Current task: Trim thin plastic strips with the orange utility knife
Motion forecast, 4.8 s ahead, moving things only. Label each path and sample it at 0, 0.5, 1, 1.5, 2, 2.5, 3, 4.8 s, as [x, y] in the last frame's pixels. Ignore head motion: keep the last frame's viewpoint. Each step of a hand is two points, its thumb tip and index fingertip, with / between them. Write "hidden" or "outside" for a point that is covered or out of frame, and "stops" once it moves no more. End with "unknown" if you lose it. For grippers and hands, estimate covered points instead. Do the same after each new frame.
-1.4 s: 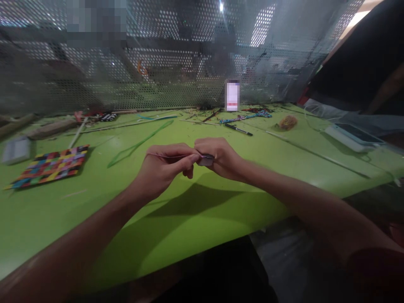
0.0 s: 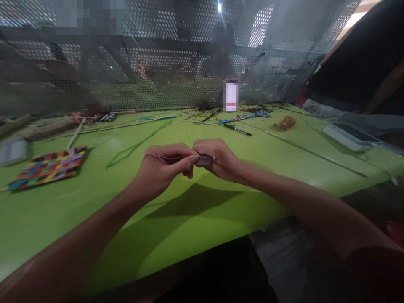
utility knife: [204, 159] [204, 160] [204, 159] [207, 153] [206, 148] [202, 163] [205, 152] [273, 81]
thin pink plastic strip: [172, 157] [172, 158] [172, 159] [172, 151] [165, 148] [152, 144] [157, 129] [211, 184]
left hand: [200, 158]/[200, 163] [199, 159]/[202, 163] [200, 159]/[203, 163] [194, 155]/[195, 159] [192, 158]/[192, 158] [193, 162]/[192, 166] [197, 159]/[193, 161] [193, 231]/[189, 229]
right hand: [189, 159]/[195, 170] [189, 160]/[192, 173] [190, 159]/[192, 173] [196, 153]/[205, 160] [196, 154]/[196, 157] [199, 163]/[199, 161] [199, 157]/[198, 158] [269, 89]/[278, 86]

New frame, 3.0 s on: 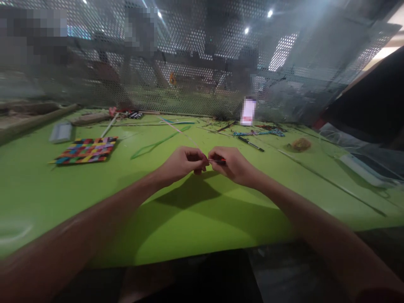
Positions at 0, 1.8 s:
utility knife: [218, 161] [290, 105]
thin pink plastic strip: [182, 134] [222, 191]
left hand: [211, 166]/[207, 167] [200, 232]/[196, 229]
right hand: [213, 164]/[212, 165] [286, 111]/[295, 109]

